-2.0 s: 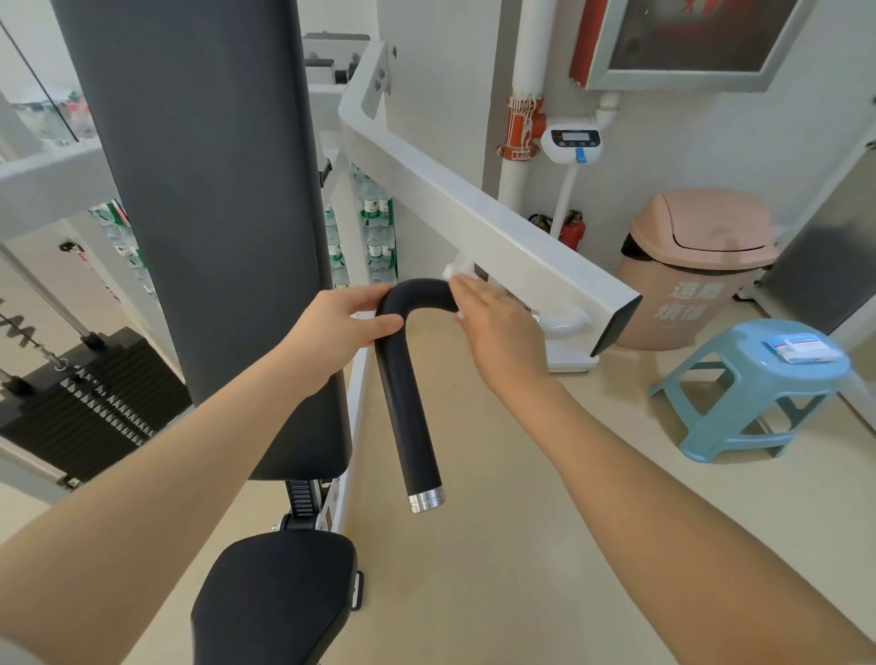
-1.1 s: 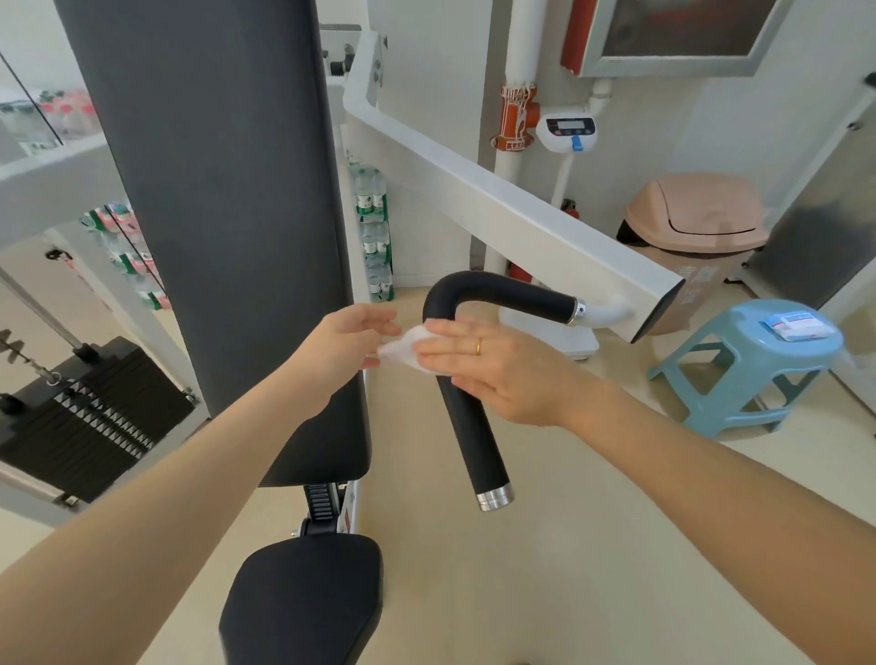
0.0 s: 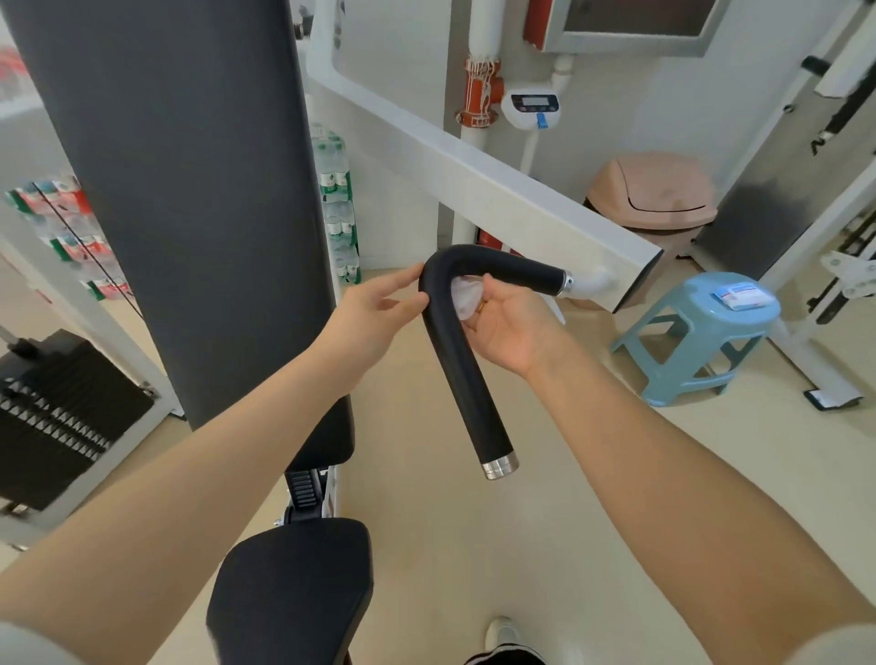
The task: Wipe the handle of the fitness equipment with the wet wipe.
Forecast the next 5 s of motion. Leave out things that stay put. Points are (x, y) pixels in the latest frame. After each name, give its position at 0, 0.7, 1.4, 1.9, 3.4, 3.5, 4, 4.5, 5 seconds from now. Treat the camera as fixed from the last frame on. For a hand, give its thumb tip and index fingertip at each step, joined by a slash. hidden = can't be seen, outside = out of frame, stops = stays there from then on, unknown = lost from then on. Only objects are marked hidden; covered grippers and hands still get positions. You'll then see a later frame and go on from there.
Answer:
white wet wipe: (465, 296) (423, 333) (456, 402) (443, 312) (410, 302) (427, 295) (503, 264) (490, 245) (435, 303)
left hand: (430, 292)/(431, 262) (428, 294)/(429, 263) (428, 326)/(418, 287) (393, 286)/(411, 278) (373, 241)/(386, 244) (369, 253)/(387, 258) (436, 273)/(426, 240) (424, 258)/(436, 255) (397, 251)/(425, 257)
right hand: (473, 275)/(445, 277) (447, 321)/(418, 324) (480, 367)/(448, 367) (464, 334)/(440, 297) (414, 286)/(405, 293) (408, 297)/(408, 310) (514, 260)/(520, 254) (502, 255)/(493, 244) (454, 308)/(433, 285)

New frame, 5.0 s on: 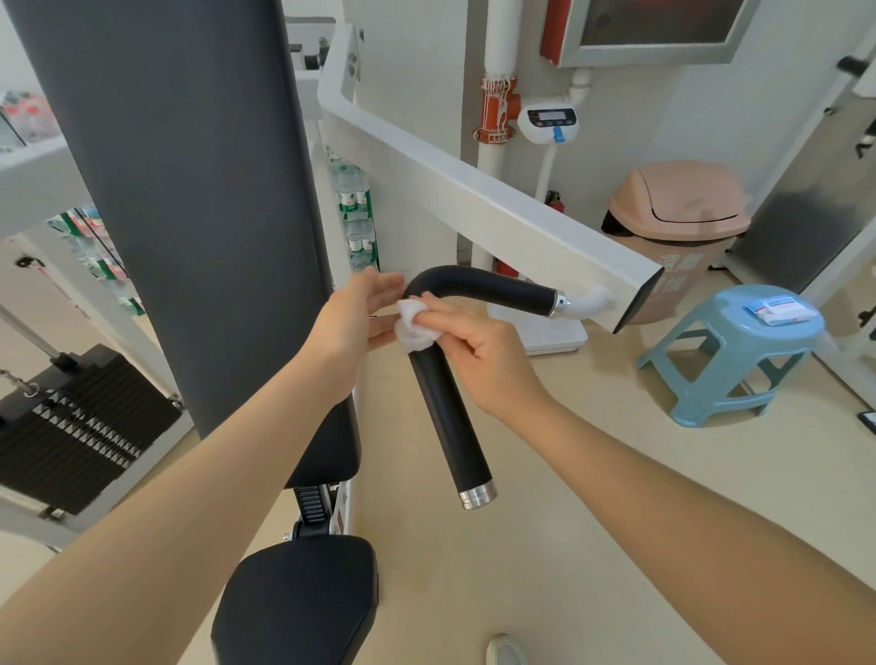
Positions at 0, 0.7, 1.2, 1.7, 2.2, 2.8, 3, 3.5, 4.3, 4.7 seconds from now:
white wet wipe: (415, 325) (469, 386) (387, 341) (492, 270) (461, 360) (487, 428) (497, 449) (442, 436) outside outside
left hand: (377, 273)/(408, 278) (415, 330)/(408, 287) (358, 282)/(409, 290) (405, 280)/(428, 279) (420, 324)/(399, 295) (441, 390)/(440, 370) (441, 388)/(438, 362) (386, 371)/(417, 366) outside outside
right hand: (434, 331)/(413, 307) (471, 401)/(445, 391) (401, 346)/(393, 336) (498, 284)/(491, 283) (469, 369)/(461, 398) (466, 398)/(498, 416) (469, 413)/(500, 432) (426, 400)/(450, 428) outside outside

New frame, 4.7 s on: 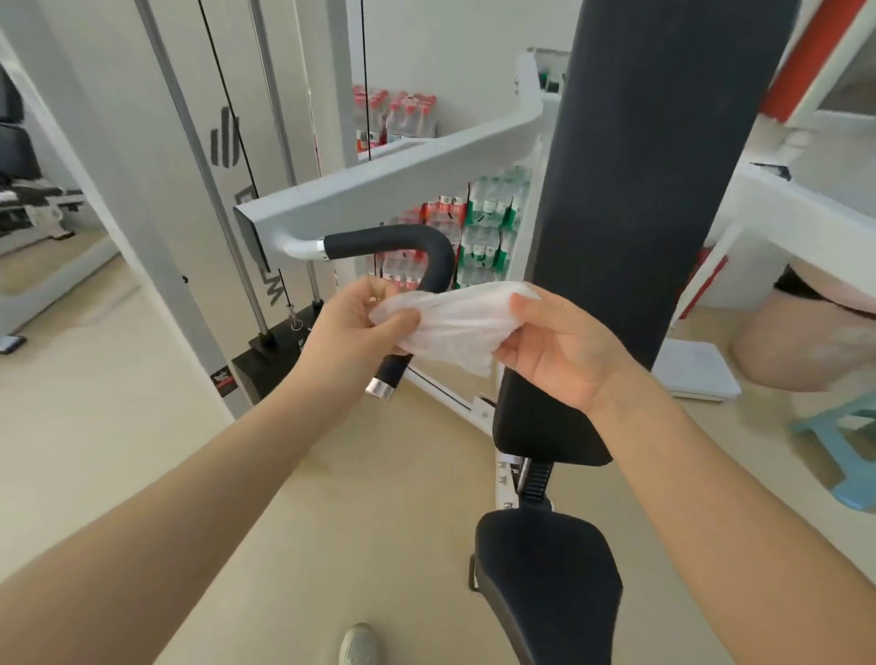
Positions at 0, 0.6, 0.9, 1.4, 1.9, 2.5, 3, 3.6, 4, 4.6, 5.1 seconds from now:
white wet wipe: (456, 324) (352, 209) (338, 240) (392, 228) (366, 237) (431, 258) (434, 254) (373, 339) (364, 381) (447, 309) (399, 384)
left hand: (418, 312)/(408, 311) (331, 243)/(333, 230) (334, 240)/(342, 228) (332, 237)/(336, 231) (339, 240)/(346, 226) (359, 260)/(400, 233) (388, 256)/(412, 228) (367, 293)/(400, 274) (364, 289)/(392, 287) (415, 284)/(426, 282) (420, 294)/(430, 288)
right hand: (499, 296)/(480, 287) (344, 244)/(347, 223) (329, 240)/(339, 225) (390, 249)/(394, 219) (376, 236)/(368, 216) (422, 260)/(432, 263) (423, 262)/(438, 262) (374, 345)/(378, 317) (368, 380)/(369, 343) (448, 304)/(434, 281) (411, 352)/(390, 345)

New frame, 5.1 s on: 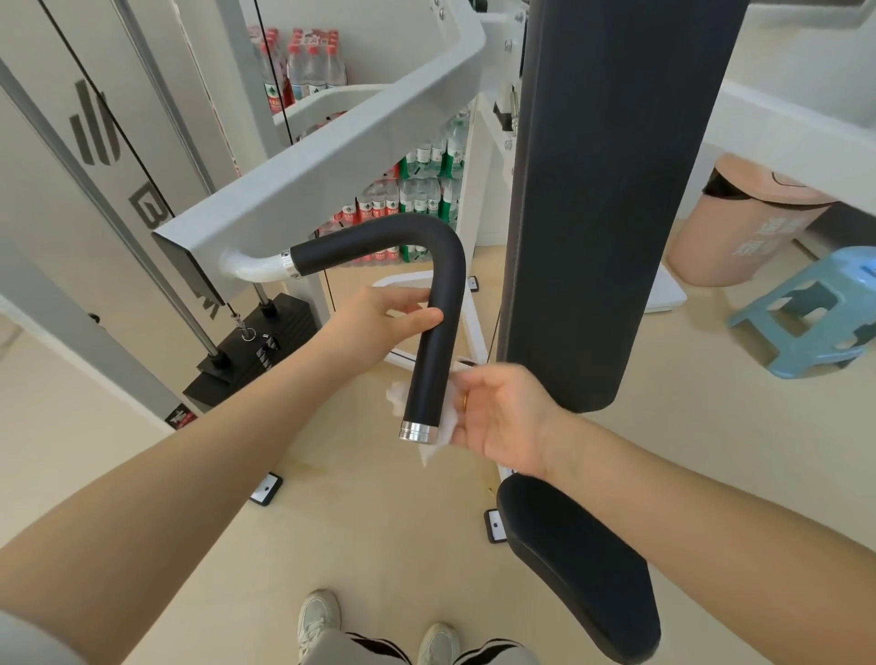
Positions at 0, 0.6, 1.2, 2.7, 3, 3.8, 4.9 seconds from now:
white wet wipe: (438, 418) (450, 327) (423, 271) (331, 216) (360, 243) (457, 231) hidden
left hand: (442, 308)/(444, 293) (411, 294)/(440, 301) (367, 221)/(411, 220) (317, 267)/(318, 251) (312, 263)/(295, 248) (372, 245)/(396, 220) (373, 242)/(395, 208)
right hand: (446, 378)/(412, 372) (426, 372)/(436, 301) (422, 327)/(413, 326) (357, 254)/(320, 220) (356, 256)/(346, 218) (446, 237)/(424, 243) (431, 292)/(413, 305)

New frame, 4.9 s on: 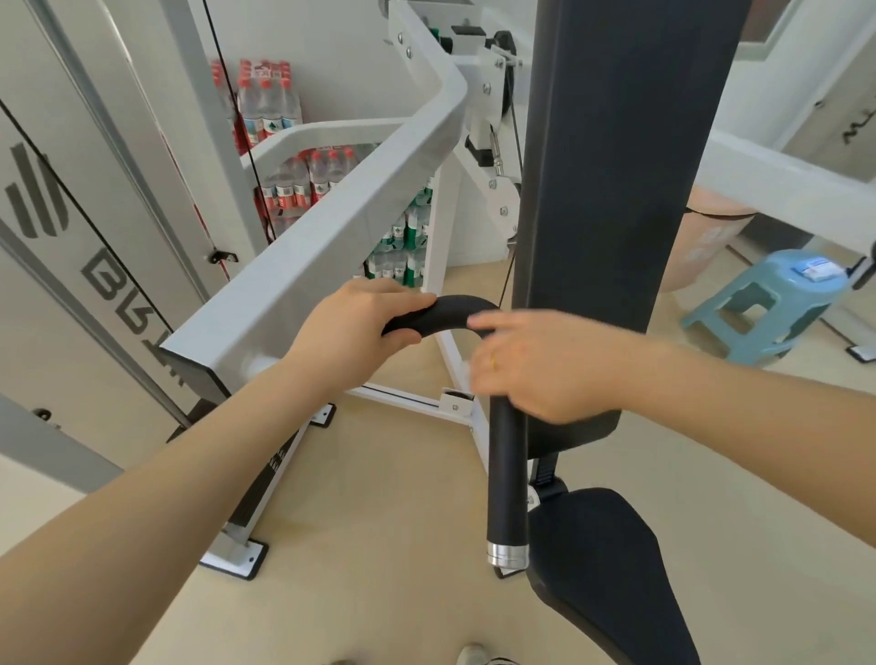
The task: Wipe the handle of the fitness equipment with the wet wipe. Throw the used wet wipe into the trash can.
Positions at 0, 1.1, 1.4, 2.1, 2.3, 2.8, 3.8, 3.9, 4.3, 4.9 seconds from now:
white wet wipe: hidden (520, 367) (473, 444) outside outside outside outside outside outside (779, 134)
left hand: (416, 329)/(436, 291) (520, 417)/(504, 333) (499, 442)/(503, 383) outside/(734, 606) outside outside outside outside outside (772, 135)/(777, 133)
right hand: (494, 386)/(468, 397) (506, 367)/(476, 360) (490, 464)/(471, 459) outside outside outside outside outside outside (779, 136)/(785, 130)

